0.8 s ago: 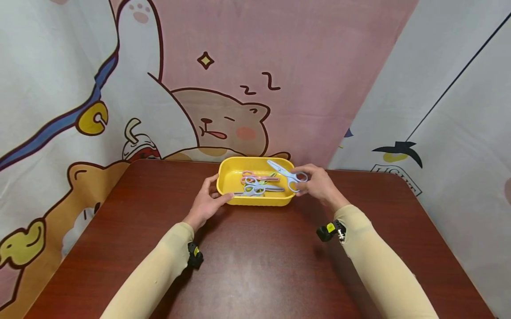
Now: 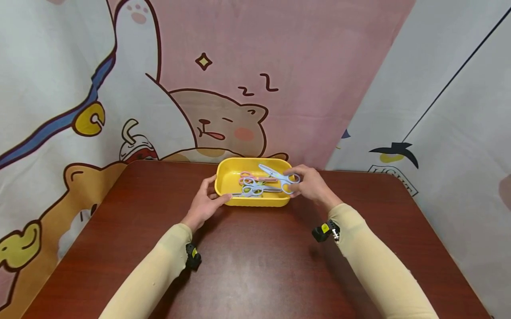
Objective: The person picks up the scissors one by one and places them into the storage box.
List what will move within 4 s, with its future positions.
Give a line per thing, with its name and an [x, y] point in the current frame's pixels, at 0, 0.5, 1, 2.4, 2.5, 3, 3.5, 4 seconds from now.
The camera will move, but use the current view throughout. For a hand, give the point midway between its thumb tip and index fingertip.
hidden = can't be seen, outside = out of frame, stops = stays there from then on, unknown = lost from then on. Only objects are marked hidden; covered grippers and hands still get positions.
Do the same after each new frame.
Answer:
light blue scissors: [279, 176] [276, 177] [273, 176] [264, 170] [264, 170] [261, 169] [257, 170] [255, 170]
right hand: [291, 182] [288, 183] [286, 182] [276, 175] [276, 175] [273, 174] [269, 173] [267, 173]

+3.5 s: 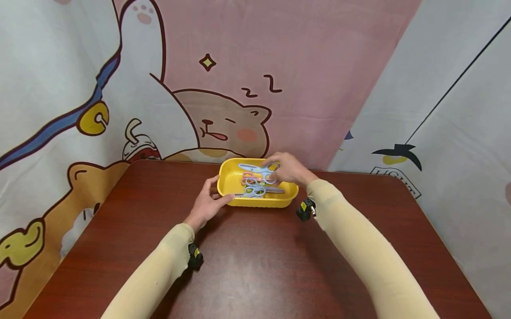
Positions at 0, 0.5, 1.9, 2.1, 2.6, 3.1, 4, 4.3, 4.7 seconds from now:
light blue scissors: [259, 171] [258, 170] [249, 183] [248, 183] [248, 182] [240, 189] stops
right hand: [272, 174] [269, 174] [259, 182] [258, 181] [259, 178] [262, 175] [272, 176] [276, 178] [282, 181]

